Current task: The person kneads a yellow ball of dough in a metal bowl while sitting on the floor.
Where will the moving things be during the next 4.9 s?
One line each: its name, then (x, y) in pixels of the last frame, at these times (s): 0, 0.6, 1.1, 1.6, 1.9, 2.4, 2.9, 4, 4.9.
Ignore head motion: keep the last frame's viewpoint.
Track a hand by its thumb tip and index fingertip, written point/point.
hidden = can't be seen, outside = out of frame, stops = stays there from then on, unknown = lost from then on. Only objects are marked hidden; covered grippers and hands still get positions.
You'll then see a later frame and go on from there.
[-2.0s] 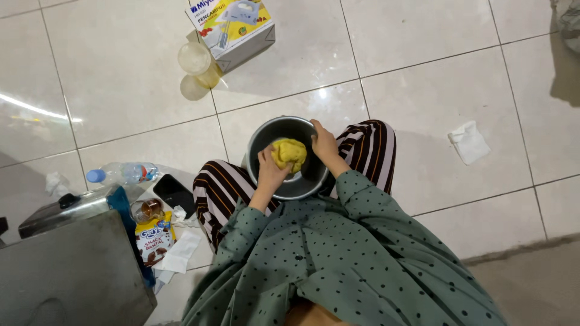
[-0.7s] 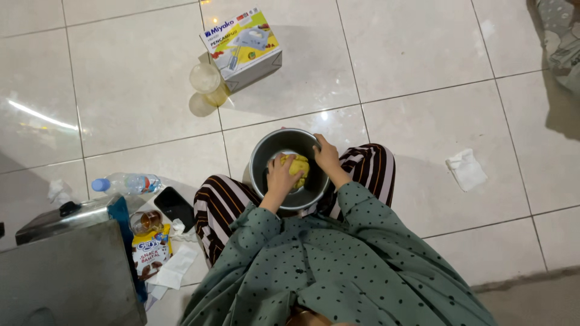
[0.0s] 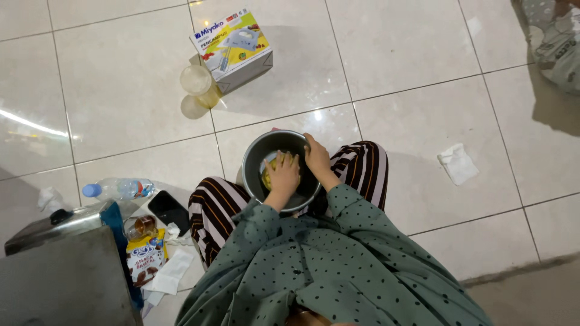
left hand: (298, 169)/(298, 156) (283, 166)/(279, 156) (298, 183)/(290, 153) (295, 180)/(288, 157) (262, 176)/(265, 168) (249, 174)/(241, 159) stops
right hand: (305, 146)/(304, 134) (306, 147)/(303, 135) (305, 147)/(304, 134) (304, 148)/(303, 136) (275, 174)/(279, 156) (268, 182)/(268, 163) (282, 185)/(287, 166) (270, 157)/(280, 146) (275, 154)/(280, 146)

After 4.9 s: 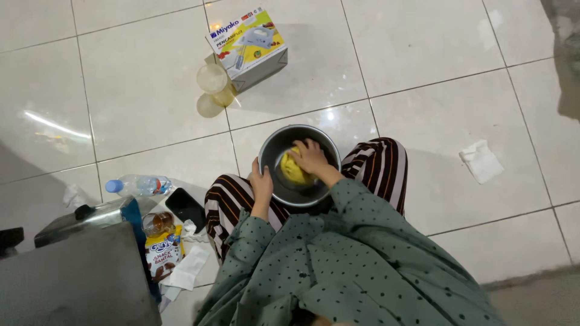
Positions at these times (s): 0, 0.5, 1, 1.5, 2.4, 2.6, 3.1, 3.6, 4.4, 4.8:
right hand: (289, 151)/(295, 142) (288, 200)/(279, 175) (290, 173)/(292, 154) (285, 149)/(290, 146) (273, 151)/(282, 142) (277, 180)/(274, 160) (292, 169)/(299, 154) (292, 154)/(299, 148) (280, 152)/(285, 145) (283, 178)/(280, 162)

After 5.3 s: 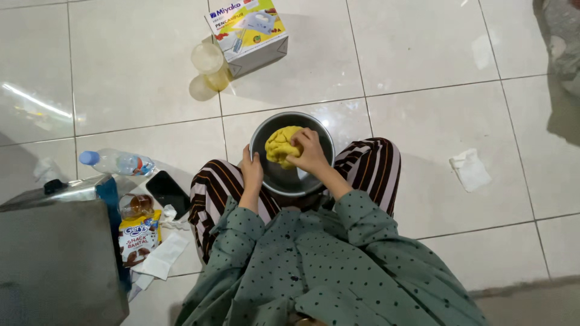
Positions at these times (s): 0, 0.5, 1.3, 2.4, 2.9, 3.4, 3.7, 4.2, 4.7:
yellow ball of dough: (284, 147) (290, 152) (288, 157) (286, 147) (290, 154) (290, 162) (291, 156) (299, 158) (294, 157)
left hand: (257, 155)/(252, 144) (260, 151)/(253, 141) (258, 151)/(254, 141) (259, 148)/(255, 141) (293, 155)/(292, 138) (305, 177)/(308, 157) (314, 162)/(303, 132) (299, 170)/(291, 147) (310, 157)/(309, 145)
right hand: (289, 158)/(293, 146) (292, 140)/(291, 127) (283, 149)/(286, 139) (284, 166)/(283, 146) (323, 138)/(326, 121) (326, 142)/(325, 124) stops

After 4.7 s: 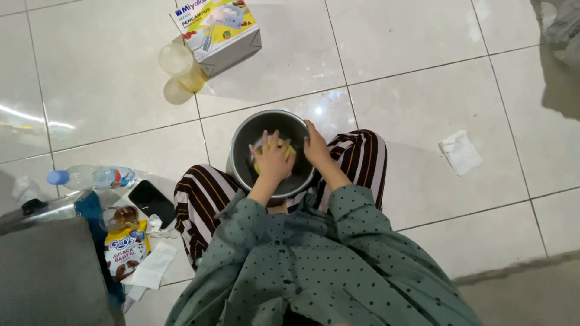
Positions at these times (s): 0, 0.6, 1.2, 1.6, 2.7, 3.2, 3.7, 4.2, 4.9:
left hand: (290, 155)/(288, 142) (286, 161)/(275, 145) (289, 161)/(281, 144) (273, 163)/(262, 157) (282, 172)/(277, 156) (283, 146)/(278, 128) (296, 176)/(289, 159) (286, 156)/(276, 140) (279, 156)/(276, 139)

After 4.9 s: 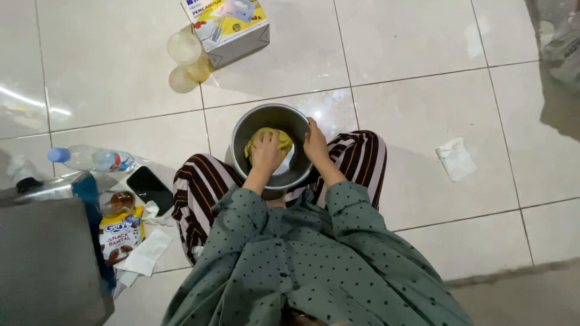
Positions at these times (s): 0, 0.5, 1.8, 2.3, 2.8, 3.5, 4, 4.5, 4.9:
yellow ball of dough: (269, 148) (274, 148) (268, 149) (266, 164) (271, 151) (271, 161) (270, 151) (276, 156) (274, 167)
left hand: (279, 151)/(276, 133) (261, 155)/(251, 140) (234, 153)/(228, 135) stops
right hand: (306, 135)/(307, 118) (307, 136)/(307, 120) (257, 132)/(262, 125) (257, 165)/(254, 148) (267, 164)/(275, 149) (253, 174)/(252, 157) (242, 145)/(251, 135) (258, 140)/(268, 134) (253, 173)/(256, 152)

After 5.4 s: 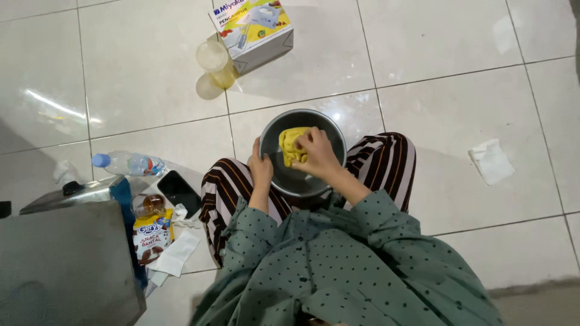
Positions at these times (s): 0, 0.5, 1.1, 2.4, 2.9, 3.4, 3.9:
yellow ball of dough: (295, 147) (298, 153) (302, 148) (296, 152) (294, 156) (296, 151) (299, 160)
left hand: (266, 157)/(260, 138) (267, 158)/(261, 139) (315, 145)/(309, 127) (306, 149)/(304, 137) (307, 174)/(312, 158) (320, 162)/(319, 140) (309, 166)/(313, 150)
right hand: (294, 165)/(300, 147) (316, 142)/(313, 131) (330, 131)/(330, 117) stops

